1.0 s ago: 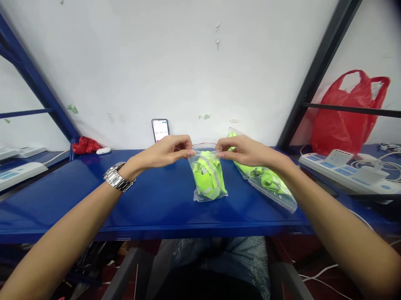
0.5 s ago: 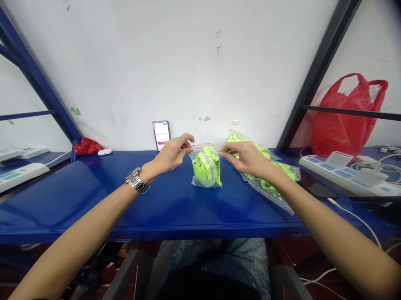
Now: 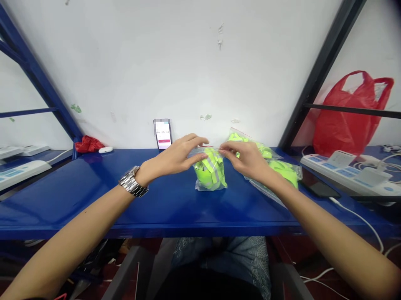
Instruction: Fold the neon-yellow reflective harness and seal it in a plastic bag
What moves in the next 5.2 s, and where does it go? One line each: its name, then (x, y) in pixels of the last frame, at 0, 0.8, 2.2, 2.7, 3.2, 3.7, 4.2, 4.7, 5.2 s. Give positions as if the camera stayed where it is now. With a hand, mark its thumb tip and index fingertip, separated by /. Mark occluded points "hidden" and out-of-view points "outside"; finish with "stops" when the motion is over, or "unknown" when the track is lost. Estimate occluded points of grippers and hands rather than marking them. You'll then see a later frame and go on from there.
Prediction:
clear zip bag with folded neon-yellow harness: (210, 169) (213, 174) (210, 179) (216, 175) (211, 169) (211, 169) (211, 173) stops
left hand: (206, 157)/(208, 148) (209, 157)/(204, 159) (213, 159)/(209, 162) (208, 160)/(203, 161) (196, 149)/(195, 150) (199, 149)/(197, 150) (198, 152)/(198, 153) (200, 154)/(199, 157) (203, 157)/(201, 160)
right hand: (222, 151)/(219, 154) (222, 153)/(221, 157) (218, 158)/(218, 161) (225, 153)/(227, 155) (230, 154)/(232, 155) (214, 149)/(212, 145) (209, 152)/(208, 155) (207, 154)/(207, 158) (210, 155)/(211, 158)

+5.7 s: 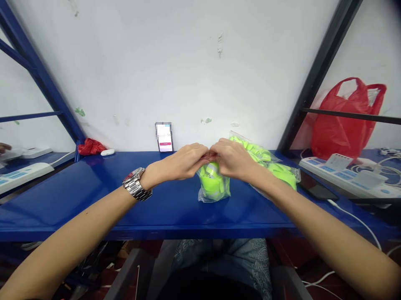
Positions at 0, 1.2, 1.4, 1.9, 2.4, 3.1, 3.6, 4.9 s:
clear zip bag with folded neon-yellow harness: (213, 181) (213, 192) (212, 196) (213, 201) (199, 160) (207, 167) (207, 174) (174, 167)
clear zip bag with neon-yellow reflective gear: (241, 144) (241, 144) (241, 144) (241, 144) (241, 144) (241, 144) (236, 149) (204, 166)
left hand: (210, 161)/(205, 165) (213, 165)/(206, 170) (213, 169)/(205, 175) (201, 175)/(194, 181) (191, 155)/(183, 159) (215, 157)/(209, 158) (221, 173)/(216, 160) (179, 173)/(183, 165)
right hand: (218, 158)/(215, 161) (226, 167)/(223, 169) (225, 168)/(222, 171) (225, 170)/(227, 175) (214, 151)/(211, 153) (228, 157)/(225, 160) (228, 151)/(236, 142) (214, 178)/(209, 159)

